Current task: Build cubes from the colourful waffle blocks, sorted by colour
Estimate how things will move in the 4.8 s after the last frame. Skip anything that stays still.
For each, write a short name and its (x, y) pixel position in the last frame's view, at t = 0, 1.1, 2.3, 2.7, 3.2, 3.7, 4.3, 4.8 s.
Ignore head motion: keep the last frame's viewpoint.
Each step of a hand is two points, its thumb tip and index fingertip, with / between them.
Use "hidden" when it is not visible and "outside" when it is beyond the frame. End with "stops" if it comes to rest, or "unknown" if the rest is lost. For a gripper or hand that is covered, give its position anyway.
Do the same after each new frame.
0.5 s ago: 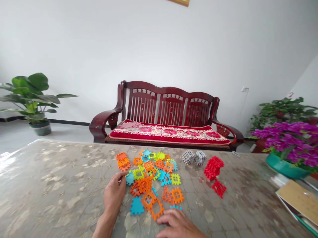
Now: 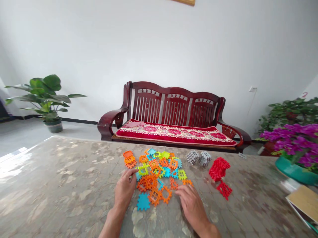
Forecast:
solid blue waffle block: (143, 202) (143, 202) (143, 202) (143, 202) (143, 202) (143, 202) (143, 202) (150, 200)
left hand: (135, 174)/(139, 171) (135, 160)/(135, 155) (165, 152)/(163, 150) (176, 165)/(177, 158) (145, 184)/(149, 174) (132, 191)/(137, 187) (145, 205)/(150, 197) (137, 182)/(138, 169)
right hand: (180, 195)/(174, 193) (184, 170)/(181, 171) (183, 169)/(180, 169) (184, 168)/(181, 169) (183, 169)/(182, 169) (175, 181)/(175, 177) (157, 206)/(152, 194) (168, 185)/(167, 177)

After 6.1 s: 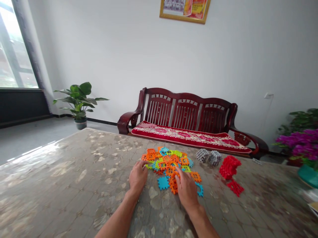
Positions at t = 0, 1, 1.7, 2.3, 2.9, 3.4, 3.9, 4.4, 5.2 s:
orange square waffle block: (176, 173) (202, 174) (213, 185) (207, 183) (212, 180) (214, 183) (212, 179) (207, 172) (208, 172)
right hand: (177, 176)/(175, 168) (205, 170)/(201, 171) (221, 176)/(215, 186) (204, 186)/(205, 176) (215, 185)/(212, 171) (214, 187)/(216, 175) (211, 181)/(212, 175) (209, 175)/(208, 170) (197, 178)/(198, 170)

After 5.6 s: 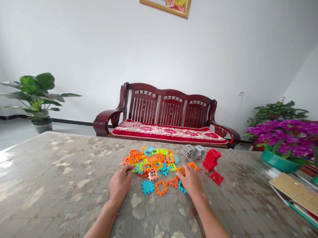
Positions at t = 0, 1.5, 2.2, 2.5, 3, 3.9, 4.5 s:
orange square waffle block: (181, 171) (193, 165) (192, 166) (193, 168) stops
right hand: (179, 173)/(183, 166) (194, 166)/(198, 158) (191, 168)/(195, 162) (192, 170)/(196, 164) (191, 167)/(192, 161) (168, 180)/(164, 177) (167, 180)/(164, 167)

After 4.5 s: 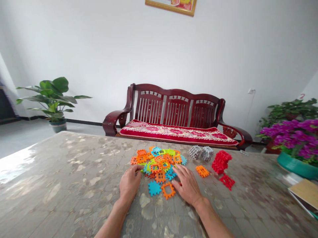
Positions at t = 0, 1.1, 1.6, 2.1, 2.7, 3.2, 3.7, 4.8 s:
left hand: (138, 172)/(143, 169) (138, 172)/(143, 169) (138, 173)/(143, 169) (139, 172)/(143, 170) (138, 172)/(144, 169) (136, 173)/(137, 163) (139, 175)/(142, 171) (147, 172)/(149, 167)
right hand: (174, 181)/(172, 168) (173, 180)/(170, 178) (175, 177)/(173, 167) (174, 176)/(173, 167) (175, 174)/(175, 164) (183, 168)/(179, 164) (180, 172)/(176, 169) (179, 174)/(175, 170)

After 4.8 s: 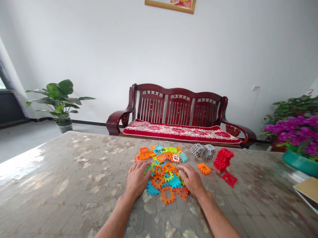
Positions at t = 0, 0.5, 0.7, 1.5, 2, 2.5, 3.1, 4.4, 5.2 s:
orange square frame block: (169, 168) (168, 168) (169, 166) (192, 161) (206, 165) (204, 166) stops
right hand: (181, 171)/(177, 168) (178, 173)/(170, 173) (178, 174)/(169, 172) (194, 160)/(194, 158) (210, 166)/(207, 161) (203, 168)/(207, 162) (202, 166)/(204, 159) (168, 186)/(161, 177) (164, 186)/(158, 178)

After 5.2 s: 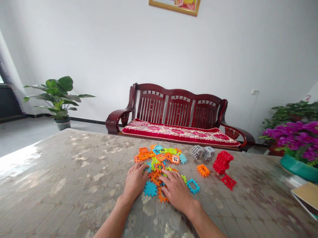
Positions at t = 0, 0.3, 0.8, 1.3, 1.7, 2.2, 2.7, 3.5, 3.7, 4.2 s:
orange square waffle block: (159, 182) (160, 182) (161, 185) (161, 180) (180, 166) (186, 168) (187, 170) (200, 166) (200, 167) (202, 168)
orange rectangular frame block: (162, 194) (163, 195) (163, 210) stops
right hand: (163, 188)/(157, 180) (164, 185)/(161, 181) (160, 193)/(157, 178) (163, 184)/(159, 178) (185, 166)/(180, 163) (190, 167)/(186, 165) (187, 171)/(187, 166) (200, 168)/(203, 161) (200, 169)/(202, 162) (201, 170)/(204, 163)

